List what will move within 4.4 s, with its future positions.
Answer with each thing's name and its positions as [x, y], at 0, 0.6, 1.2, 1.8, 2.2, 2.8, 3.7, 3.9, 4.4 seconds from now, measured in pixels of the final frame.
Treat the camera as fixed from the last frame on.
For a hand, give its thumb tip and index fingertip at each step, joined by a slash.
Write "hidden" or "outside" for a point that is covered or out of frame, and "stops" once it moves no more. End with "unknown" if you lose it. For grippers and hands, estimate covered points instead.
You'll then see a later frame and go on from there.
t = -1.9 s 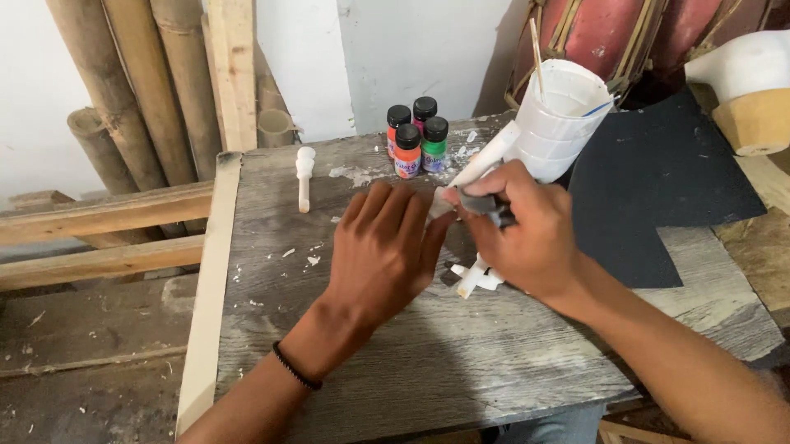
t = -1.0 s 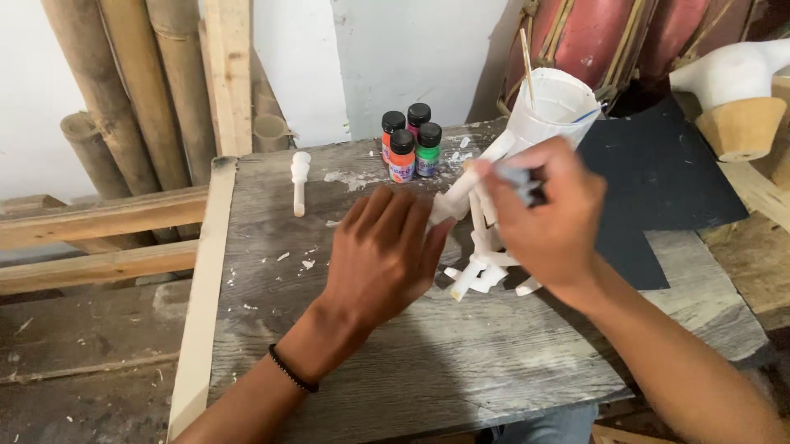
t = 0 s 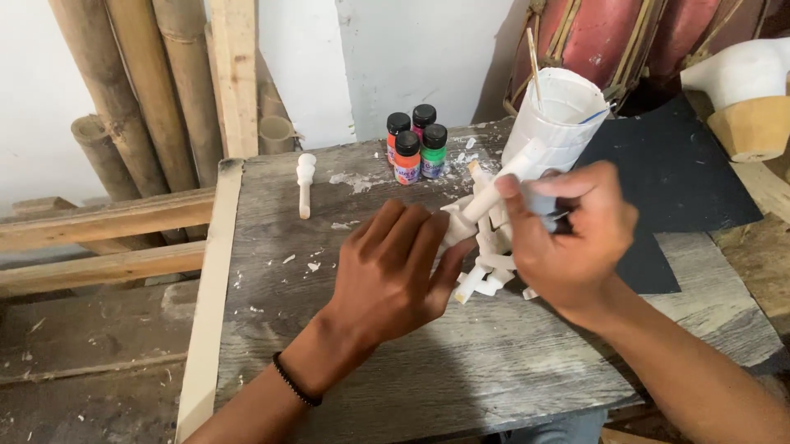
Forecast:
long white carved puppet arm: [483, 203] [476, 198] [481, 199] [467, 193] [464, 189] [469, 194] [463, 204] stops
small folded grey sandpaper: [541, 202] [498, 230] [550, 192] [491, 217] [500, 205] [511, 209] [510, 211] [548, 173] [494, 226]
left hand: [475, 240]/[442, 236] [461, 234]/[434, 236] [473, 236]/[441, 234] [454, 229]/[438, 224] [449, 229]/[430, 220] [453, 237]/[443, 234] [434, 222]/[429, 264] [439, 223]/[437, 268] [428, 222]/[433, 268]
right hand: [500, 183]/[544, 194] [463, 220]/[494, 222] [508, 176]/[551, 177] [458, 198]/[484, 202] [465, 189]/[489, 194] [469, 194]/[502, 197] [478, 193]/[503, 201] [518, 153]/[540, 172] [445, 212]/[479, 216]

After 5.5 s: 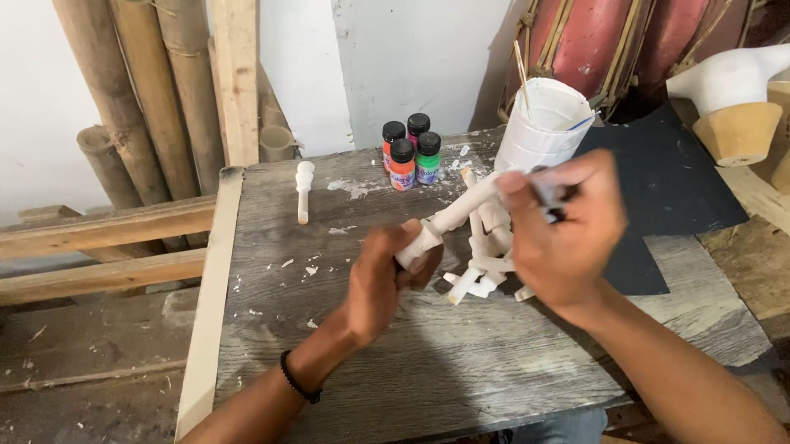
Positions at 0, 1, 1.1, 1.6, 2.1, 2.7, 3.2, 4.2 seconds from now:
long white carved puppet arm: [453, 215] [448, 213] [452, 210] [460, 227] [468, 231] [458, 214] [449, 199] [463, 205]
small folded grey sandpaper: [548, 197] [522, 211] [491, 238] [510, 256] [581, 224] [520, 196] [464, 220] [524, 199]
left hand: [414, 224]/[409, 274] [405, 223]/[400, 271] [409, 225]/[404, 273] [422, 245]/[409, 290] [424, 251]/[431, 296] [451, 246]/[441, 242] [430, 228]/[420, 228] [449, 236]/[443, 204]
right hand: [509, 173]/[542, 187] [483, 189]/[525, 199] [457, 215]/[489, 224] [469, 243]/[503, 237] [546, 192]/[583, 195] [482, 180]/[522, 185] [440, 215]/[462, 216] [479, 191]/[484, 171]

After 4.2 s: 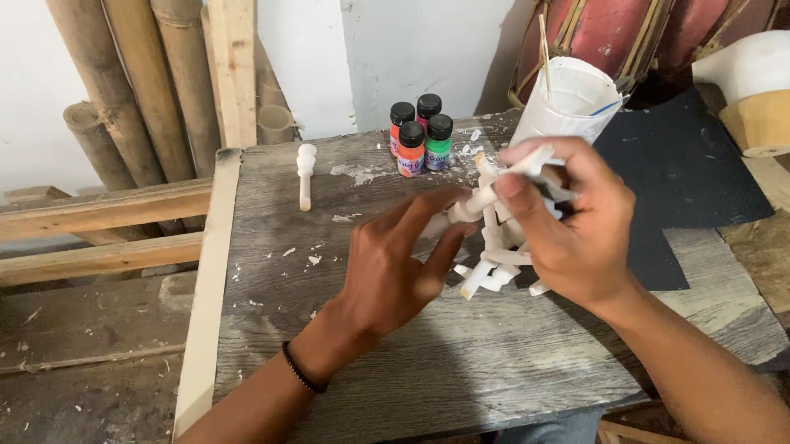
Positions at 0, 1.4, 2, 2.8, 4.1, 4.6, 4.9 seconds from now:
long white carved puppet arm: [485, 196] [461, 170] [461, 180] [461, 183] [459, 186] [466, 180] [478, 183]
small folded grey sandpaper: [554, 191] [494, 206] [489, 219] [489, 219] [479, 227] [561, 156] [548, 164]
left hand: [468, 230]/[462, 195] [460, 230]/[453, 175] [448, 234]/[446, 200] [446, 230]/[444, 215] [449, 232]/[445, 209] [452, 227]/[449, 195] [466, 226]/[461, 192]
right hand: [505, 181]/[509, 159] [465, 204]/[484, 201] [453, 216]/[484, 213] [450, 210]/[480, 213] [453, 232]/[459, 227] [529, 142]/[555, 157] [506, 164]/[517, 182]

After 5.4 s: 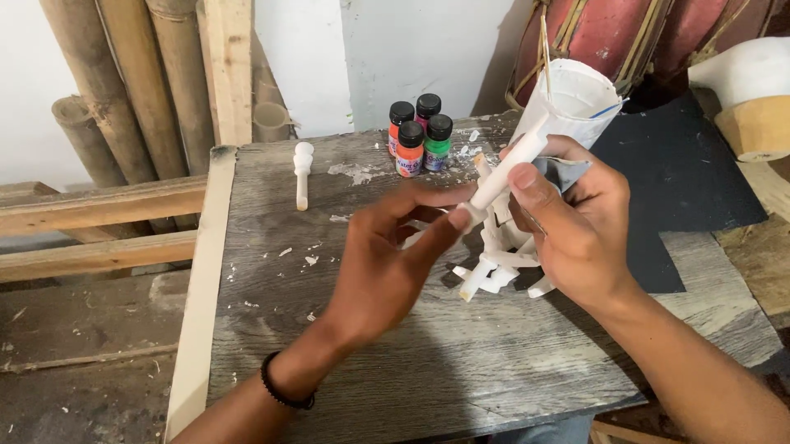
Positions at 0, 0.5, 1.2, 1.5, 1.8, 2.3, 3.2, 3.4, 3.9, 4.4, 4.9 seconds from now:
long white carved puppet arm: [489, 190] [491, 178] [489, 179] [494, 180] [501, 176] [497, 176] [490, 171] [490, 173] [489, 172] [494, 181] [488, 179]
small folded grey sandpaper: [562, 173] [570, 157] [513, 215] [517, 218] [520, 211] [524, 208] [518, 208] [516, 211] [510, 210] stops
left hand: [464, 217]/[473, 193] [462, 217]/[478, 206] [458, 214]/[468, 213] [459, 217]/[473, 209] [461, 229]/[472, 192] [460, 227]/[468, 190] [467, 228]/[462, 192] [469, 229]/[461, 194] [467, 225]/[459, 182] [459, 230]/[461, 178] [454, 227]/[467, 190]
right hand: [518, 172]/[509, 162] [541, 150]/[543, 136] [474, 214]/[512, 213] [484, 214]/[525, 210] [490, 213]/[528, 211] [490, 205]/[528, 201] [479, 201]/[511, 208] [475, 206]/[507, 208] [469, 206]/[496, 209] [469, 210]/[495, 210] [471, 204]/[501, 216]

